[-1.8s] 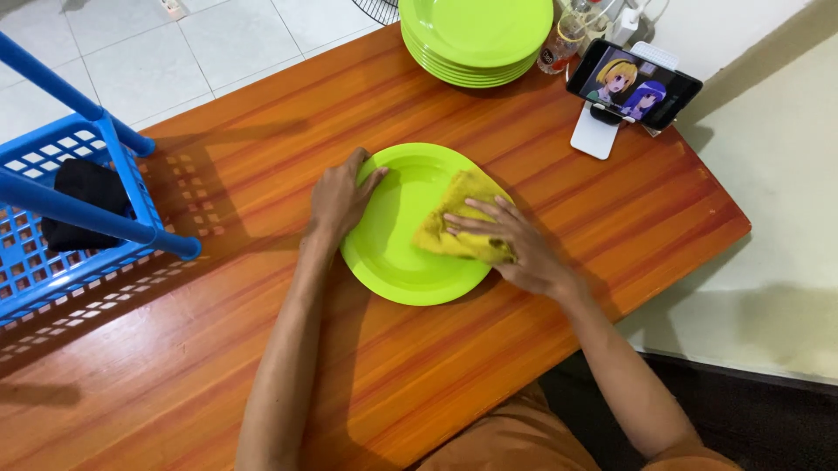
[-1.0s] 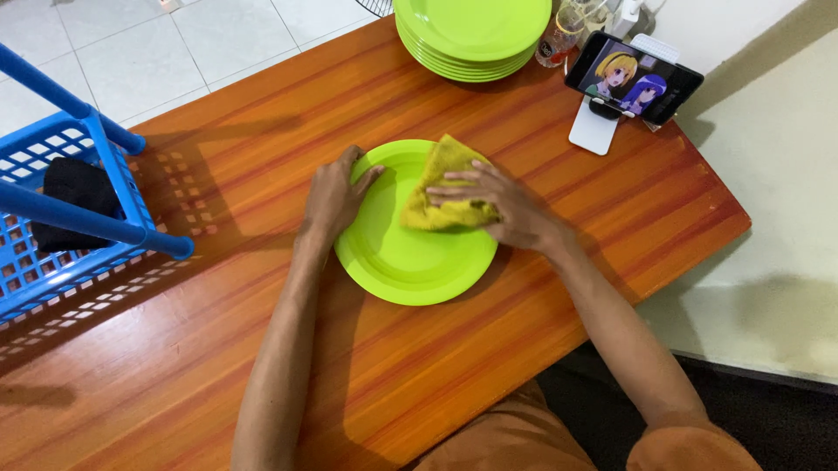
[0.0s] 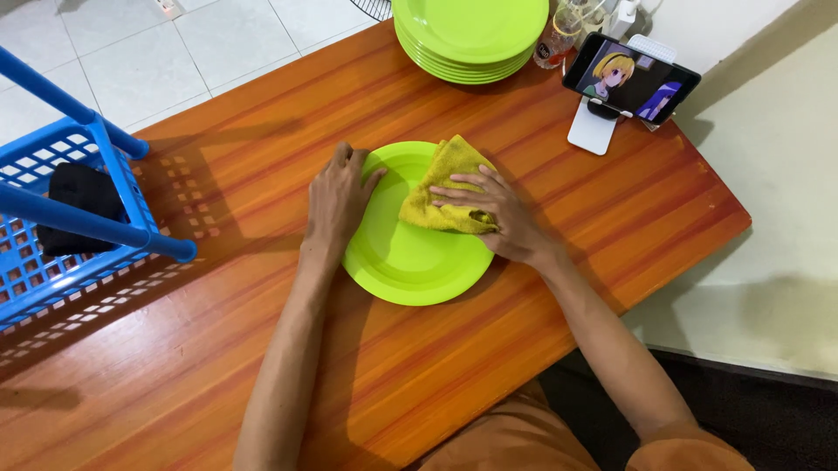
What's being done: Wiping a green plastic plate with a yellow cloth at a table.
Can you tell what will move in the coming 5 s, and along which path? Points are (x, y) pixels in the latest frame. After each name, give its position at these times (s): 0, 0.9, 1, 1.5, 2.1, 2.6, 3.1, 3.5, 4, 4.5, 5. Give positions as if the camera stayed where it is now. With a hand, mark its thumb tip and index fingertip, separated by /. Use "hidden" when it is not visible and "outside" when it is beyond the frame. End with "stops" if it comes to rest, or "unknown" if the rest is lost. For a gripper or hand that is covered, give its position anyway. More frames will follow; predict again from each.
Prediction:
yellow cloth: (449, 191) (444, 181) (450, 191) (405, 247) (420, 211) (410, 234) (412, 251) (411, 271) (408, 265) (441, 223) (440, 273)
right hand: (458, 231)/(432, 201) (457, 222)/(431, 193) (459, 241)/(433, 210) (398, 301)/(370, 238) (417, 262)/(388, 202) (435, 277)/(383, 251) (411, 311)/(371, 246) (398, 329)/(370, 260) (387, 326)/(363, 250) (427, 278)/(400, 217) (421, 328)/(395, 267)

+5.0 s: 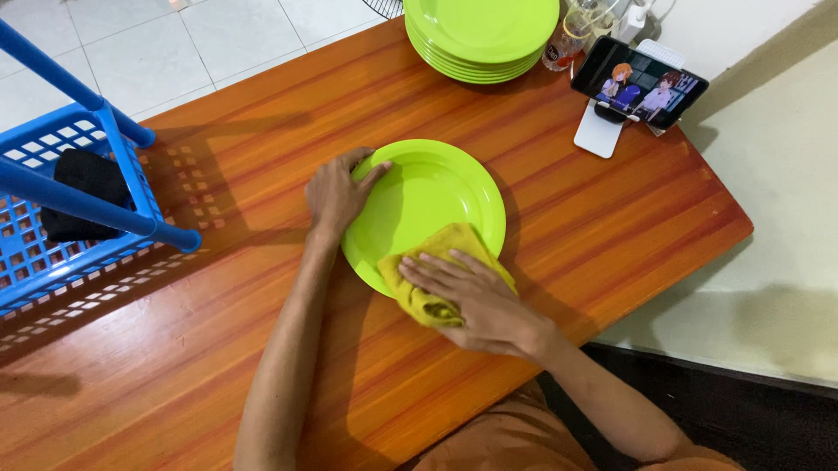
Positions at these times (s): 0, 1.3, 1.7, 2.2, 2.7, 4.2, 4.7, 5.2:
yellow cloth: (443, 273) (467, 251) (410, 252) (410, 255) (406, 251) (428, 240) stops
right hand: (423, 328)/(398, 266) (438, 305)/(424, 253) (405, 300)/(376, 249) (388, 309)/(374, 243) (384, 308)/(367, 241) (406, 301)/(396, 238) (411, 253)/(447, 265) (407, 262)/(436, 273)

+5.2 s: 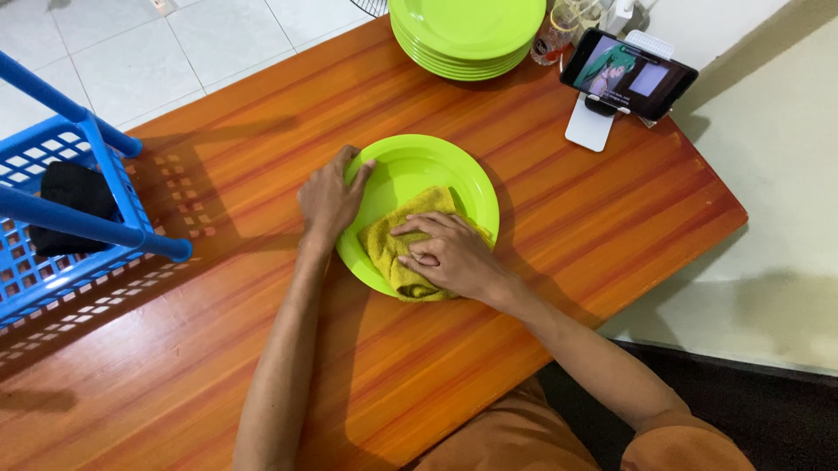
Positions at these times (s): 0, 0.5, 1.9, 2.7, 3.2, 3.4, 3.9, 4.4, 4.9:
yellow cloth: (418, 242) (414, 242) (410, 229) (468, 253) (433, 258) (475, 205) (429, 288) (429, 281) (435, 269)
right hand: (401, 262)/(430, 273) (433, 238)/(417, 258) (404, 279)/(377, 233) (440, 315)/(417, 267) (419, 309)/(389, 264) (451, 252)/(446, 211) (406, 350)/(377, 294) (422, 337)/(389, 269) (420, 317)/(401, 256)

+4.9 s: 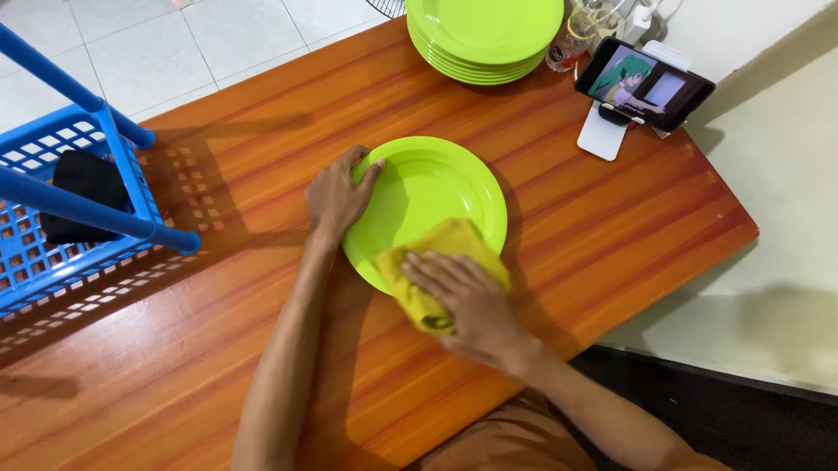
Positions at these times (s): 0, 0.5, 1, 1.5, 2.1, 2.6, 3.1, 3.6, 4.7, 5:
yellow cloth: (440, 273) (415, 240) (433, 194) (429, 245) (424, 236) (429, 211) (430, 212) (429, 213) (436, 257) (465, 184)
right hand: (423, 321)/(407, 258) (397, 292)/(375, 242) (413, 251)/(398, 186) (422, 298)/(388, 250) (419, 290)/(384, 239) (408, 262)/(392, 206) (410, 263)/(392, 206) (412, 267)/(391, 209) (419, 310)/(396, 258) (440, 242)/(425, 190)

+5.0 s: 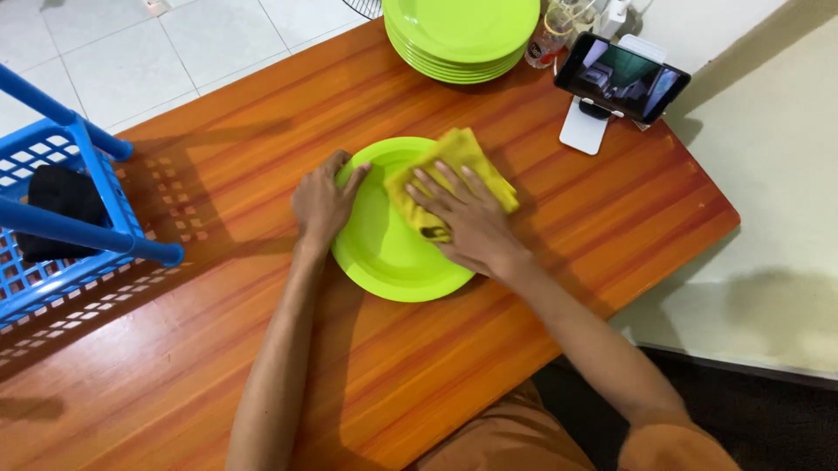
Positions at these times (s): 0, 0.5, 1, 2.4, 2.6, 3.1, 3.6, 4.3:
yellow cloth: (450, 183) (442, 252) (419, 283) (406, 242) (440, 274) (407, 275) (395, 268) (401, 285)
right hand: (428, 242)/(411, 190) (422, 299)/(400, 252) (401, 345)/(372, 284) (383, 297)/(357, 246) (426, 325)/(394, 277) (404, 333)/(364, 279) (382, 328)/(348, 276) (411, 337)/(351, 308)

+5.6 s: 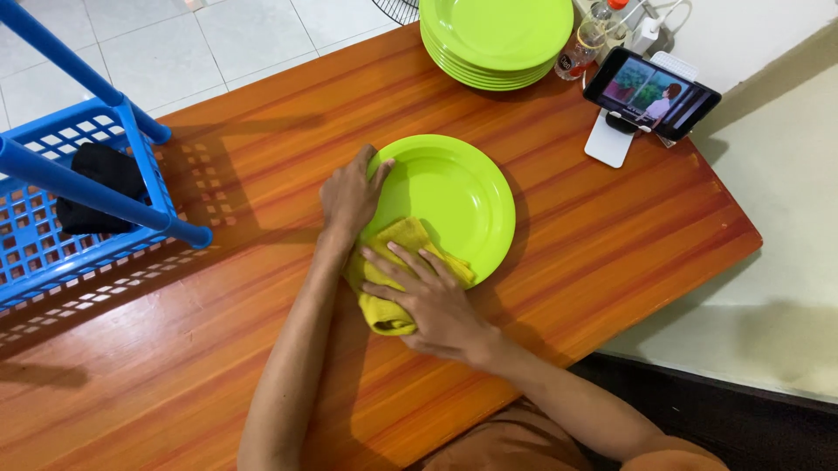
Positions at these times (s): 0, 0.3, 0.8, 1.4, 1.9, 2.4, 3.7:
yellow cloth: (403, 275) (455, 251) (427, 280) (424, 271) (425, 219) (410, 243) (411, 250)
right hand: (393, 331)/(364, 288) (439, 290)/(423, 261) (415, 331)/(386, 283) (404, 323)/(377, 279) (400, 266)/(380, 221) (397, 296)/(368, 246) (398, 309)/(362, 253)

